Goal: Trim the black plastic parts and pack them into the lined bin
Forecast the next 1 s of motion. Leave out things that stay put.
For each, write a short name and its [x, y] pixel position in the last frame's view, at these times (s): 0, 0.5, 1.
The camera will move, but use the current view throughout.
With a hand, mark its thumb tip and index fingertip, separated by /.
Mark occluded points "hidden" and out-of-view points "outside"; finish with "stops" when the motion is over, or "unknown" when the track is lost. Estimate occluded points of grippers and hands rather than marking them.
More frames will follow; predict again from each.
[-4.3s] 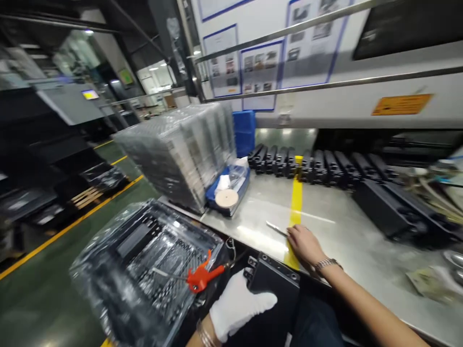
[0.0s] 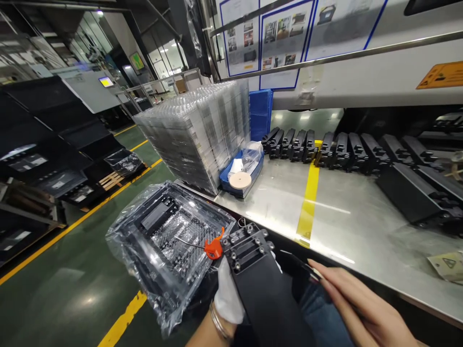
small trimming knife: [310, 268] [284, 264] [296, 243]
right hand: [328, 291]/[309, 267] [306, 281]/[287, 264] [312, 262]/[298, 244]

